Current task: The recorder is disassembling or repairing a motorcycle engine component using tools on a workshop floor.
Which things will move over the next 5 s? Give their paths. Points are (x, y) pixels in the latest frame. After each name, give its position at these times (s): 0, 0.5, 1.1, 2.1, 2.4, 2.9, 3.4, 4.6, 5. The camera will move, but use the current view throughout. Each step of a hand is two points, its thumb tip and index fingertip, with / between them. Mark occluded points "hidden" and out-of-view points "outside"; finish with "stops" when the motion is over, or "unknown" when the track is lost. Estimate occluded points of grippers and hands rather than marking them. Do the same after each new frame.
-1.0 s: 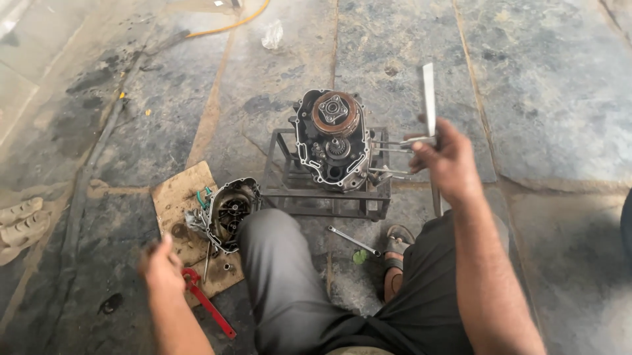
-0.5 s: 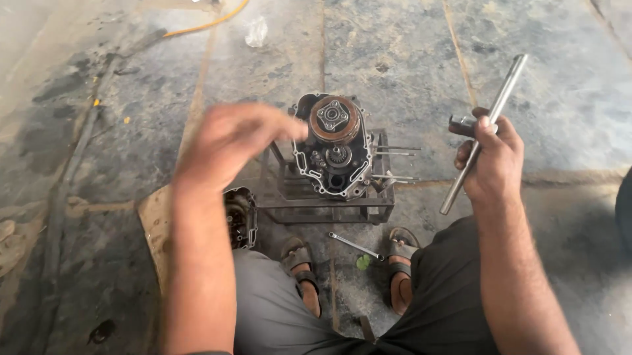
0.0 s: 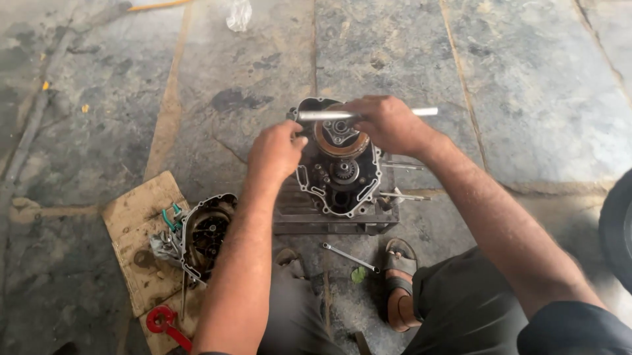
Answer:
silver T-handle socket wrench: (365, 113) (349, 104) (342, 124) (328, 118) (330, 105) (340, 108) (341, 116) (333, 116) (337, 105)
left hand: (308, 141)/(300, 130) (293, 152)/(281, 138) (325, 136)/(305, 127) (321, 127)/(312, 104) (338, 113)/(326, 104) (336, 121)/(331, 100) (343, 112)/(338, 101) (334, 118)/(339, 101) (339, 120)/(343, 105)
right hand: (354, 124)/(344, 111) (337, 117)/(326, 118) (326, 125)/(334, 98) (333, 126)/(342, 112) (338, 116)/(336, 94) (353, 118)/(355, 111) (351, 127)/(343, 125) (345, 137)/(342, 136) (365, 111)/(354, 72)

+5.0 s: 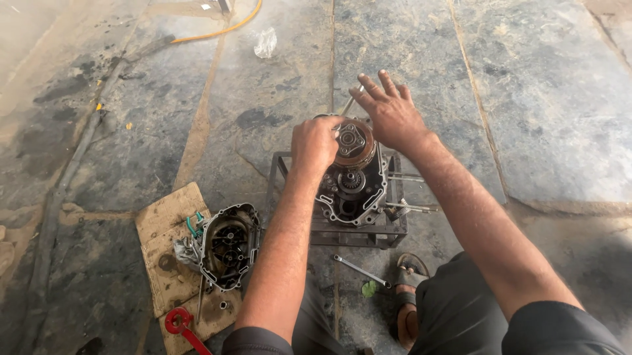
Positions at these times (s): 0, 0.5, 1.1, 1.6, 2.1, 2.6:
left hand: (339, 134)/(343, 121) (328, 131)/(337, 118) (343, 135)/(337, 104) (336, 134)/(330, 93) (326, 134)/(326, 106) (345, 127)/(327, 101)
right hand: (364, 126)/(353, 90) (355, 127)/(369, 121) (356, 145)/(348, 140) (350, 120)/(339, 96) (350, 133)/(353, 130) (344, 141)/(342, 143)

